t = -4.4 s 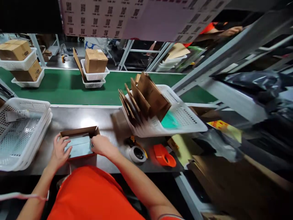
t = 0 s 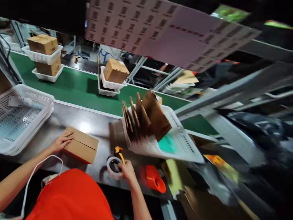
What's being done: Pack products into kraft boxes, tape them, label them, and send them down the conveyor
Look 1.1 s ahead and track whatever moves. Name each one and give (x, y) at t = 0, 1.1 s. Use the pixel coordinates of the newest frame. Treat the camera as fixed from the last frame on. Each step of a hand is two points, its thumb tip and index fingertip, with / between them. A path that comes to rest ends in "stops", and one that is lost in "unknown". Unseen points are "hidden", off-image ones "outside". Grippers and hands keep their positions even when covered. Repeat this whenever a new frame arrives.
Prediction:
kraft box printed 'beauty': (81, 147) (74, 151)
yellow tape dispenser with roll: (116, 164) (78, 143)
left hand: (70, 141)/(74, 138) (74, 134)/(73, 141)
right hand: (119, 164)/(120, 160) (96, 153)/(87, 144)

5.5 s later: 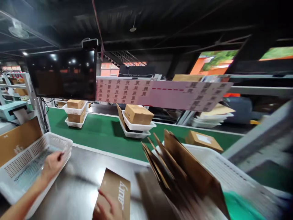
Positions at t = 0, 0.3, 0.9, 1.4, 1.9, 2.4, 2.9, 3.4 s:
kraft box printed 'beauty': (114, 194) (113, 206) stops
shipping label: (65, 152) (97, 201) outside outside outside outside outside outside
left hand: (65, 158)/(65, 159) (97, 204)/(101, 198) (105, 215)/(103, 219) outside outside outside outside outside
right hand: (100, 200)/(99, 190) (98, 188)/(90, 188) outside/(101, 218) outside outside outside outside outside

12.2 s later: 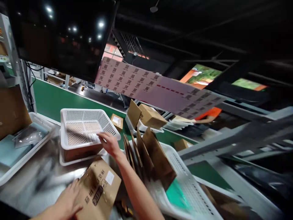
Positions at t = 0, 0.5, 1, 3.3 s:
white shipping label: (94, 137) (89, 135) (90, 189) hidden
left hand: (82, 209)/(85, 183) (77, 210)/(85, 183) (89, 174)/(91, 171) (55, 181)/(49, 181)
right hand: (98, 139)/(98, 141) (88, 127)/(91, 130) unknown

